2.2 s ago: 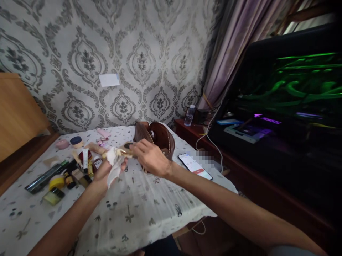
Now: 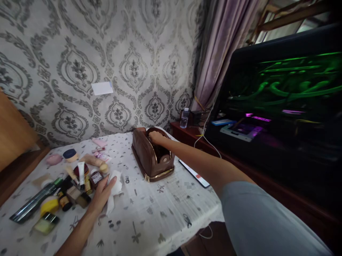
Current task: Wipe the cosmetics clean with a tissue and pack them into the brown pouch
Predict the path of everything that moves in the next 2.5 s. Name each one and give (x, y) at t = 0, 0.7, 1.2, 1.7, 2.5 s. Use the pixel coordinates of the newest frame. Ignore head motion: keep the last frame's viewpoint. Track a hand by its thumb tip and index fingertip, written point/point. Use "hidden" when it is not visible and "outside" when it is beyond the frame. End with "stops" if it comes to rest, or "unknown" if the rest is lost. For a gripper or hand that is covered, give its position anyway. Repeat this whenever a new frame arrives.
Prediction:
right hand: (148, 142)/(150, 138) (149, 139)/(150, 137) (155, 143)/(153, 140) (152, 138)/(151, 138) (157, 177)/(156, 161)

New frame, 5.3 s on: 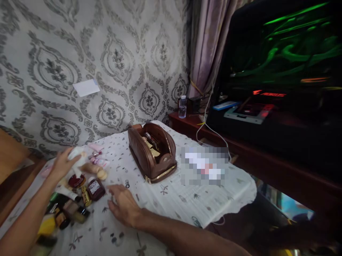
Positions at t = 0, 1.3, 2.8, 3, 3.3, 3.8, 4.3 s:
white tissue: (78, 158) (97, 195) (104, 198) (101, 199) (95, 201) (93, 200) (106, 204)
beige jar with blue lid: hidden (106, 189) (114, 184) (112, 186) (108, 192) (103, 206) (104, 217)
left hand: (81, 156)/(81, 150) (102, 189)/(100, 177) (109, 199)/(107, 175) unknown
right hand: (109, 204)/(104, 188) (108, 191)/(107, 181) (119, 175)/(116, 180) (115, 177)/(114, 180) (106, 193)/(112, 180) (99, 214)/(103, 200) (101, 225)/(96, 210)

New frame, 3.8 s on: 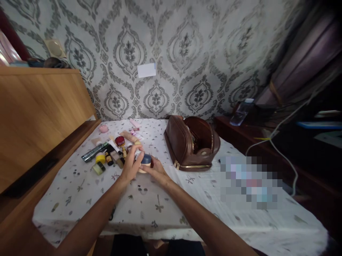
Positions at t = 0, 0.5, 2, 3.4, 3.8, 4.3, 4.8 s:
white tissue: (137, 155) (146, 162) (136, 159) (138, 158) (143, 161) (139, 158) (148, 153)
beige jar with blue lid: (144, 162) (145, 168) (142, 166) (146, 156) (149, 159) (146, 158) (151, 159)
left hand: (142, 151)/(142, 148) (150, 160)/(156, 160) (140, 147)/(145, 155) (147, 161)/(145, 149) (151, 167)/(149, 151) (146, 157)/(147, 150) (148, 160)/(154, 155)
right hand: (139, 166)/(141, 159) (138, 174)/(136, 163) (140, 166)/(139, 158) (150, 153)/(149, 150) (151, 152)/(151, 156) (148, 155)/(150, 154) (150, 152)/(150, 154)

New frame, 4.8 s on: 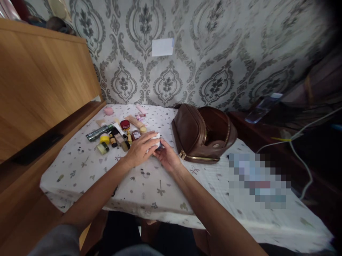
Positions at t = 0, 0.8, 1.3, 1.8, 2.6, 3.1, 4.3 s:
white tissue: (156, 138) (140, 148) (142, 146) (140, 137) (140, 149) (141, 148) (148, 147)
beige jar with blue lid: (158, 145) (151, 139) (156, 136) (150, 143) (152, 139) (155, 139) (158, 142)
left hand: (156, 145)/(162, 142) (145, 129)/(145, 138) (149, 132)/(149, 140) (146, 131)/(143, 138) (146, 130)/(149, 135) (150, 133)/(151, 136) (150, 138)/(155, 132)
right hand: (158, 138)/(157, 140) (154, 143)/(157, 137) (153, 144)/(161, 135) (148, 150)/(152, 138) (153, 143)/(159, 132) (158, 141)/(160, 136) (151, 143)/(155, 140)

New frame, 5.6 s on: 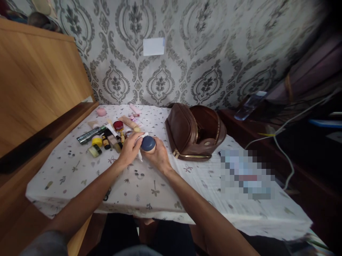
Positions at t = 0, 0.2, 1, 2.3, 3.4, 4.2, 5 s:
white tissue: (141, 146) (148, 140) (141, 150) (144, 145) (150, 151) stops
beige jar with blue lid: (149, 145) (151, 145) (153, 143) (184, 120) hidden hidden (189, 110)
left hand: (142, 137)/(147, 136) (144, 141)/(151, 141) (141, 139)/(146, 134) (148, 143)/(147, 141) (155, 147)/(152, 147) stops
right hand: (143, 150)/(148, 139) (144, 149)/(149, 141) (146, 143)/(151, 136) (193, 120)/(191, 117) (185, 110)/(183, 108) (188, 109)/(186, 108) unknown

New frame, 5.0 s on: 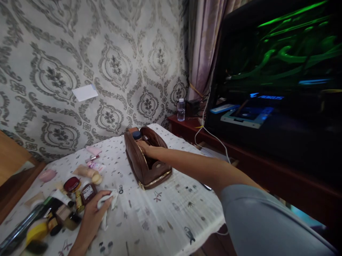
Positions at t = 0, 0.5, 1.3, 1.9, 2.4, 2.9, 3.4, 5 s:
white tissue: (107, 203) (106, 204) (105, 205) (90, 203) (58, 215) (98, 216) (94, 215) (95, 214)
slim pink tube: (93, 151) (93, 151) (93, 151) (93, 151) (93, 151) (93, 151) (89, 160) hidden
round pink case: (47, 176) (47, 176) (47, 176) (47, 176) (47, 176) (47, 176) (47, 176) (59, 176)
left hand: (111, 197)/(112, 195) (111, 196)/(112, 195) (108, 198)/(110, 194) (95, 199)/(98, 195) (56, 218)/(61, 214) (97, 223)/(94, 221) (93, 221)/(91, 219) (91, 221)/(93, 215)

